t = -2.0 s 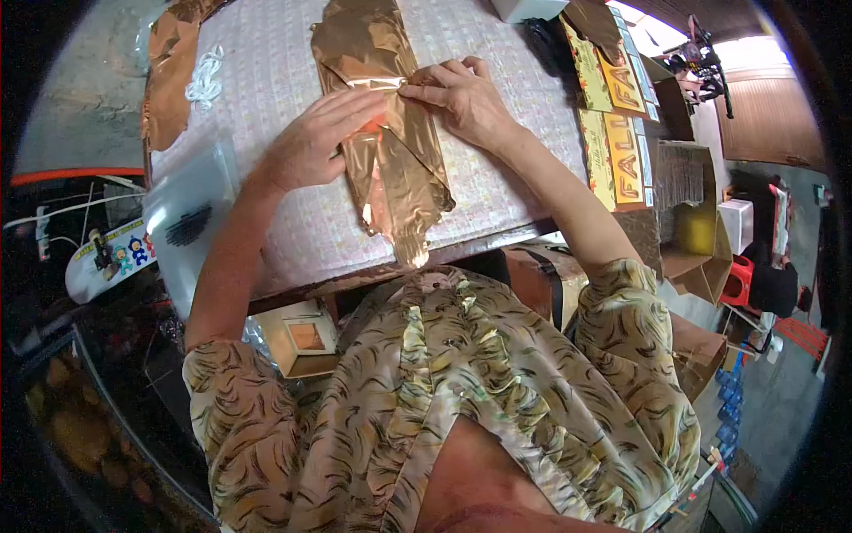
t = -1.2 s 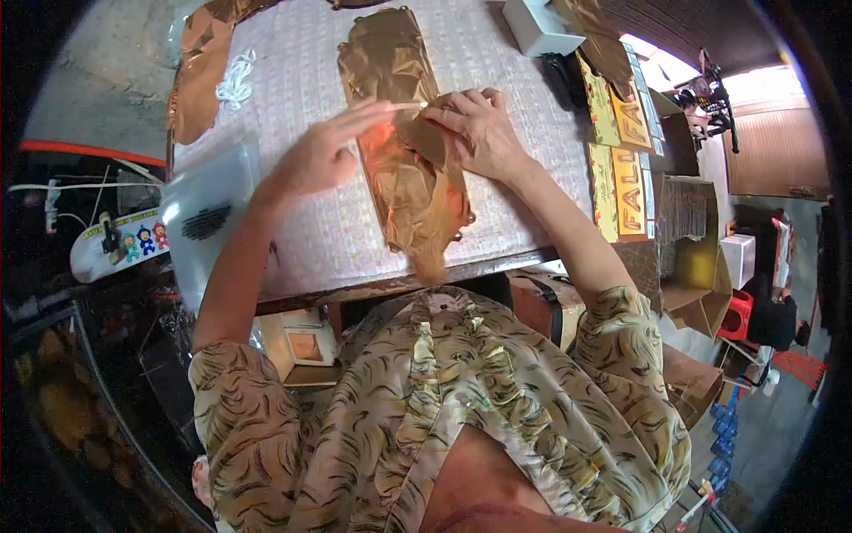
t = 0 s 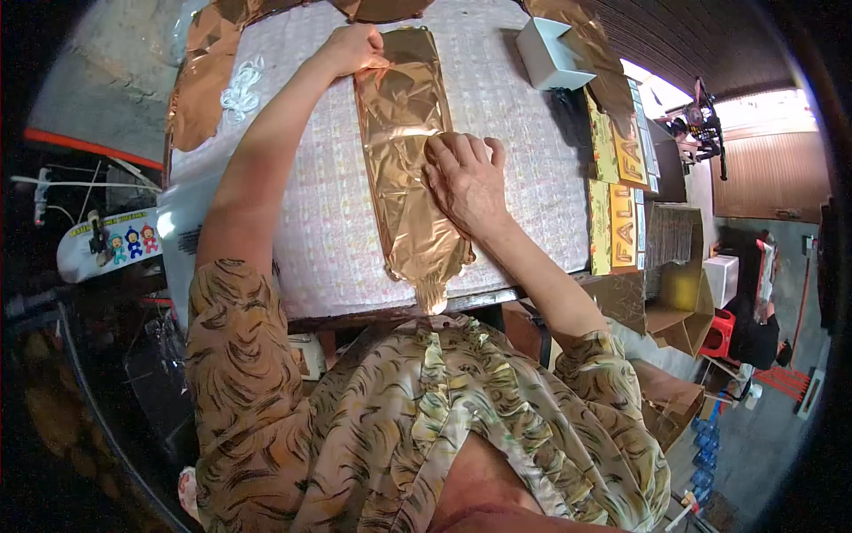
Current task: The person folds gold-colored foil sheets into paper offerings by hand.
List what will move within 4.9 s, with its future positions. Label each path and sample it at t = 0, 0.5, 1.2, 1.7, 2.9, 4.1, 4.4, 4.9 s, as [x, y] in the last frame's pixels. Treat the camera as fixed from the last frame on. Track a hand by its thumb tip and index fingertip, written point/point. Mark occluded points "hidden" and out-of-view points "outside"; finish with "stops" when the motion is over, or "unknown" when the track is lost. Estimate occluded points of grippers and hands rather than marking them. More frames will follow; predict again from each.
gold foil sheet: [410, 160] [410, 163] [411, 159] [409, 161] [416, 166] [414, 169] [412, 168] [409, 140]
left hand: [384, 60]/[377, 51] [393, 53]/[385, 51] [409, 44]/[412, 28] [389, 64]/[398, 32] [426, 101]/[444, 57] [405, 196]/[431, 145] [395, 184]/[416, 141] [398, 197]/[424, 146]
right hand: [433, 167]/[434, 140] [434, 166]/[436, 138] [431, 167]/[438, 129] [424, 172]/[418, 138] [443, 158]/[417, 138] [446, 162]/[418, 142] [449, 161]/[420, 139] [458, 158]/[439, 140]

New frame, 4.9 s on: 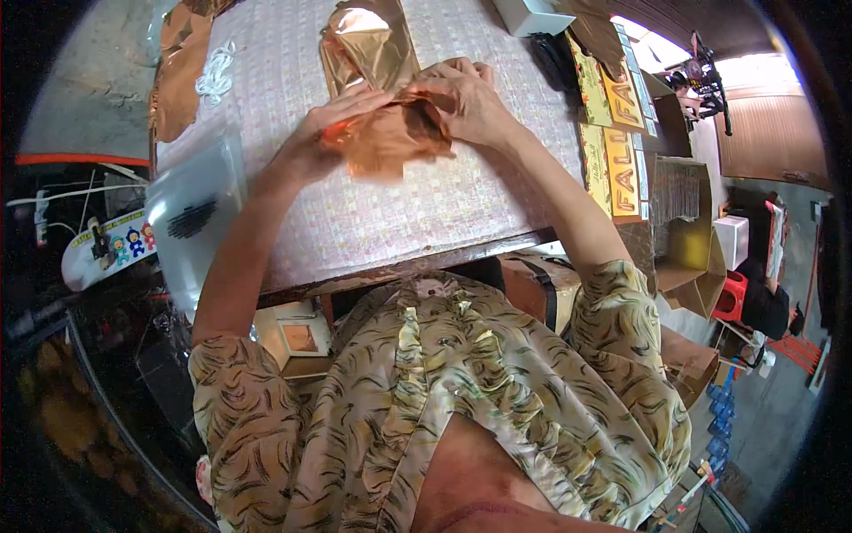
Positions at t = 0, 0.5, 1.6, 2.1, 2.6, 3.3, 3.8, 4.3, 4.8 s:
gold foil sheet: [379, 96] [366, 60] [363, 64] [373, 62] stops
left hand: [374, 154]/[393, 99] [356, 94]/[344, 69] [363, 109]/[360, 83] [365, 70]/[362, 79] [355, 57]/[349, 76] [340, 112]/[328, 121] stops
right hand: [433, 110]/[412, 93] [415, 94]/[410, 83] [420, 101]/[424, 90] [420, 96]/[427, 89] [417, 107]/[425, 98] [417, 100]/[429, 91] [423, 97]/[430, 100] [422, 99]/[429, 90] [418, 101]/[429, 100]

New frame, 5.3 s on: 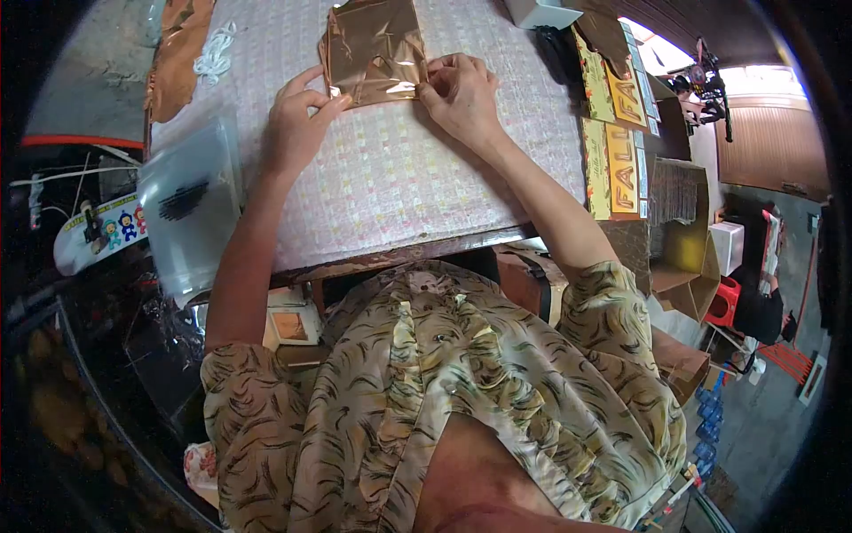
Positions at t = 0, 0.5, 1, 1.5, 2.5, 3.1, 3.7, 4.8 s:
gold foil sheet: [374, 52] [371, 56] [376, 50] [375, 47] [378, 50] [380, 44] outside [410, 113]
left hand: [343, 102]/[330, 110] [341, 104]/[331, 110] [362, 88]/[365, 44] [370, 95]/[368, 53] [369, 95]/[369, 52] [370, 96]/[367, 52] [294, 38]/[235, 1] [395, 86]/[423, 69]
right hand: [422, 90]/[432, 81] [377, 118]/[405, 59] [375, 117]/[406, 59] [389, 102]/[417, 42] unknown

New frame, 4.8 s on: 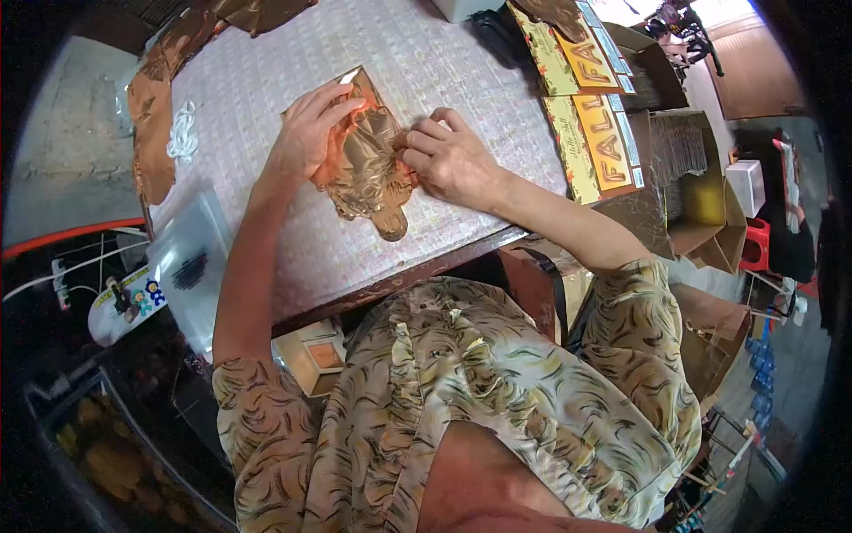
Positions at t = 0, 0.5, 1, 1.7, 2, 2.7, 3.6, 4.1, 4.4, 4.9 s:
gold foil sheet: [359, 149] [349, 154] [340, 154] [354, 144] [344, 127] [348, 137] [338, 139] [351, 137] [352, 134] [348, 123]
left hand: [341, 125]/[361, 102] [327, 118]/[350, 93] [269, 133]/[272, 106] [298, 122]/[305, 91] [283, 96]/[290, 85] [279, 87]/[282, 85] [310, 143]/[290, 109] [329, 154]/[311, 122] stops
right hand: [422, 174]/[403, 158] [346, 138]/[361, 85] [348, 143]/[357, 94] [402, 75]/[367, 41] [350, 77]/[330, 60] [337, 80]/[320, 52] [355, 91]/[374, 34] [383, 111]/[355, 81] [306, 109]/[318, 79] [356, 56]/[359, 24]

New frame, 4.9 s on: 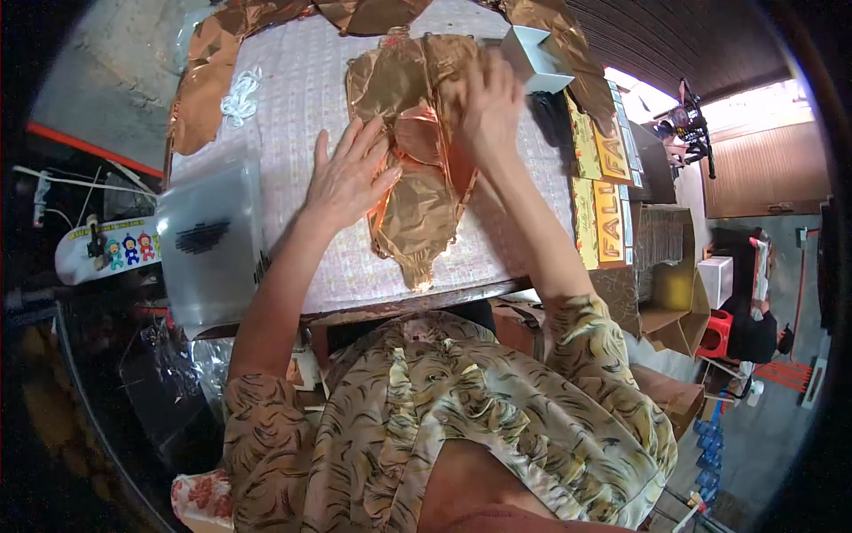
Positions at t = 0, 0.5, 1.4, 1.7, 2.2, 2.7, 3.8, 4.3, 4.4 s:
left hand: [391, 172]/[381, 139] [392, 171]/[387, 133] [340, 82]/[360, 67] [344, 73]/[354, 63] [359, 66]/[347, 65] [360, 61]/[346, 61] [365, 108]/[361, 81] [380, 128]/[360, 84] [381, 133]/[360, 84]
right hand: [446, 94]/[459, 69] [451, 154]/[458, 121] [400, 136]/[405, 107] [400, 139]/[403, 109] [401, 140]/[402, 109] [399, 140]/[401, 107] [382, 186]/[366, 153] [389, 204]/[367, 163] [387, 207]/[363, 165]

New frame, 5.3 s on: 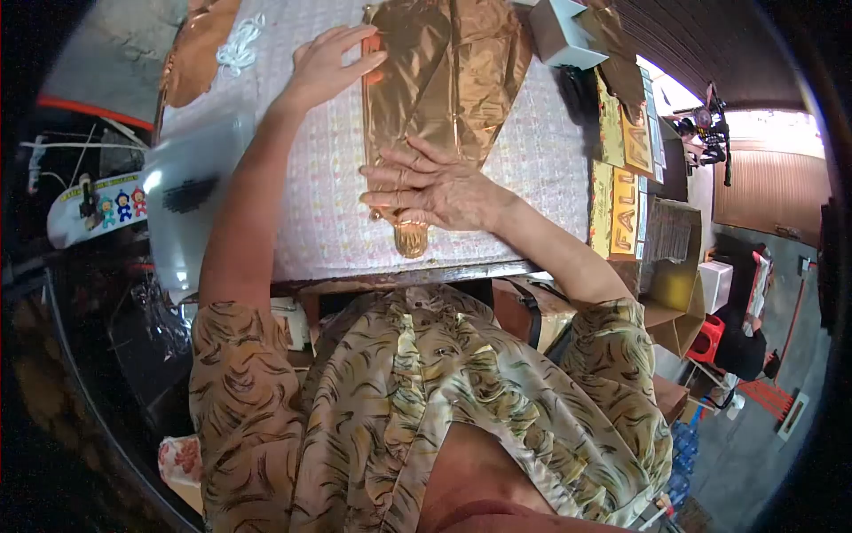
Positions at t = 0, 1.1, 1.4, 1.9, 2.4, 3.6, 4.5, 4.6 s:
left hand: [378, 61]/[369, 25] [431, 59]/[433, 29] stops
right hand: [403, 223]/[365, 199] [402, 215]/[368, 183] [510, 48]/[516, 44] [486, 22]/[503, 25] [492, 22]/[504, 22] [507, 44]/[518, 50] [437, 88]/[448, 49] [444, 81]/[461, 47]

